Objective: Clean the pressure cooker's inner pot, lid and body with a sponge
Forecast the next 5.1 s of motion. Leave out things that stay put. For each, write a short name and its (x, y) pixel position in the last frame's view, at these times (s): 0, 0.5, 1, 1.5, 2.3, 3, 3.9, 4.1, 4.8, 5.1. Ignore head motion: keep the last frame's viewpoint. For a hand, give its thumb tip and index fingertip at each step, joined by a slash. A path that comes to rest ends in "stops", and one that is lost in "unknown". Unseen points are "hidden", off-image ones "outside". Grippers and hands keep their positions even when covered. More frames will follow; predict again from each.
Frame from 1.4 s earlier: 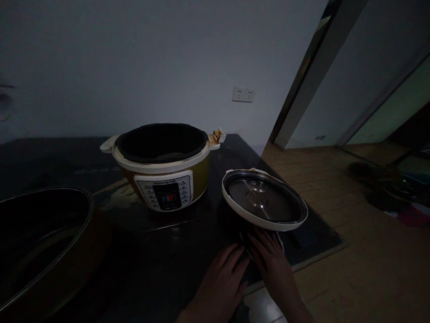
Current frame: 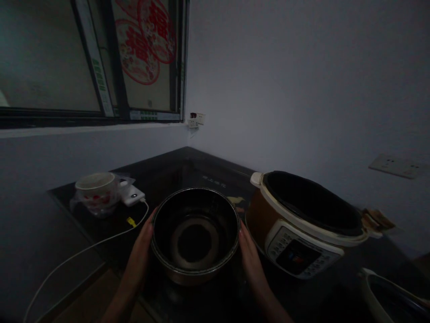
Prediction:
brown inner pot with black interior: (196, 235) (195, 234) (215, 205) (337, 159) (330, 183) (312, 192) (310, 198) (312, 198) (318, 208) (318, 208)
left hand: (151, 223)/(157, 209) (156, 218)/(156, 205) (174, 190)/(174, 159) (317, 109)/(308, 105) (316, 166)/(307, 147) (293, 187)/(291, 168) (282, 196)/(285, 178) (281, 196)/(285, 180) (270, 171)/(264, 175) (269, 171)/(265, 175)
right hand: (239, 229)/(235, 217) (237, 226)/(238, 212) (295, 217)/(290, 188) outside (393, 175)/(391, 166) (347, 186)/(342, 186) (333, 200)/(331, 198) (334, 198)/(331, 198) (374, 209)/(366, 206) (360, 210)/(357, 209)

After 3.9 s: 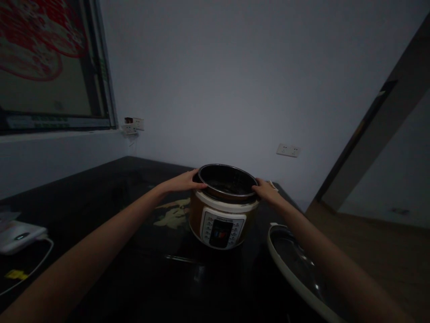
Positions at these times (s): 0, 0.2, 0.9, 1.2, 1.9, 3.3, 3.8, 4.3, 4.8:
white and brown pressure cooker lid: (304, 271) (304, 271) (304, 271) (304, 271) (304, 271) (304, 271) (311, 281) (307, 280) (301, 268)
left hand: (207, 187)/(212, 171) (206, 187)/(212, 173) (201, 168)/(201, 172) (200, 168)/(201, 172) (197, 172)/(198, 175) outside/(351, 321) (346, 322)/(360, 319) (337, 316)/(355, 318) (327, 310)/(346, 296)
right hand: (247, 181)/(248, 180) (248, 180)/(247, 180) (267, 181)/(266, 180) (260, 184)/(261, 184) (263, 186)/(262, 189) outside outside outside outside

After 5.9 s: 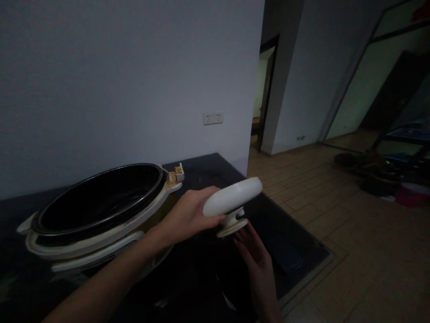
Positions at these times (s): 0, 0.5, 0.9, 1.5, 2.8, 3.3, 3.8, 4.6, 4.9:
white and brown pressure cooker lid: (225, 201) (202, 190) (104, 134) (84, 138) (135, 188) (136, 190) (137, 193) (134, 195) (133, 196)
left hand: (226, 216)/(224, 204) (146, 205)/(153, 172) unknown
right hand: (241, 240)/(245, 221) (202, 273)/(271, 217) (43, 128)/(38, 40) (24, 83)/(50, 77) (71, 168)/(87, 161) (75, 173)/(90, 165) (81, 177)/(93, 167) (74, 172)/(101, 165) (74, 173)/(100, 167)

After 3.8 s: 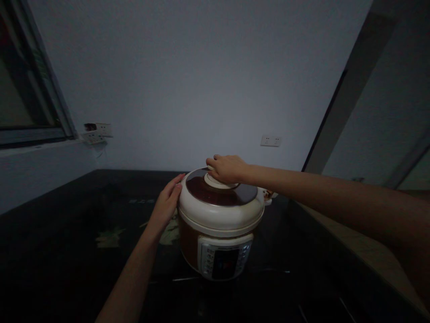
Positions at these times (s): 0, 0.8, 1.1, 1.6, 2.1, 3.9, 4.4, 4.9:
right hand: (208, 173)/(209, 166) (204, 167)/(213, 166) (204, 168)/(212, 167) (204, 170)/(211, 167) (204, 172)/(208, 169) (279, 204)/(274, 201) (266, 189)/(258, 187) (266, 188)/(258, 186)

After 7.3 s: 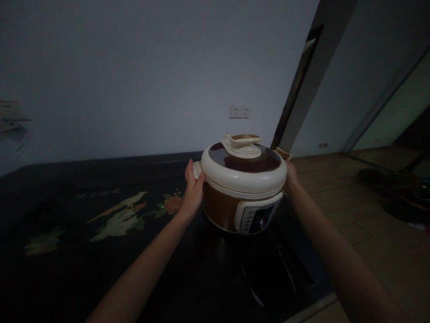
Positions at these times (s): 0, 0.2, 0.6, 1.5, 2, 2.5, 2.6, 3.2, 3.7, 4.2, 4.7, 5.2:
left hand: (202, 171)/(193, 159) (200, 170)/(191, 158) (201, 168)/(192, 156) (252, 312)/(258, 271) (251, 299)/(254, 264) (162, 243)/(162, 259) (160, 245)/(160, 262) (170, 248)/(170, 266) stops
right hand: (275, 156)/(273, 158) (275, 157)/(272, 158) (274, 153)/(270, 154) (265, 273)/(259, 249) (267, 261)/(262, 243) (158, 256)/(162, 281) (156, 263)/(161, 285) (162, 263)/(164, 284) (169, 271)/(165, 276) (162, 268)/(158, 285) (160, 269)/(161, 286) (159, 267)/(163, 284)

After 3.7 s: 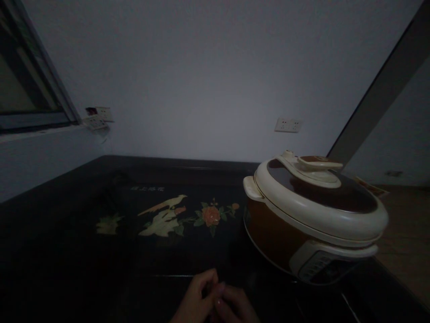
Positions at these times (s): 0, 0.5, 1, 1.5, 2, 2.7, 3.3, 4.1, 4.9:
right hand: (216, 304)/(207, 305) (214, 302)/(204, 318) (212, 303)/(207, 321) stops

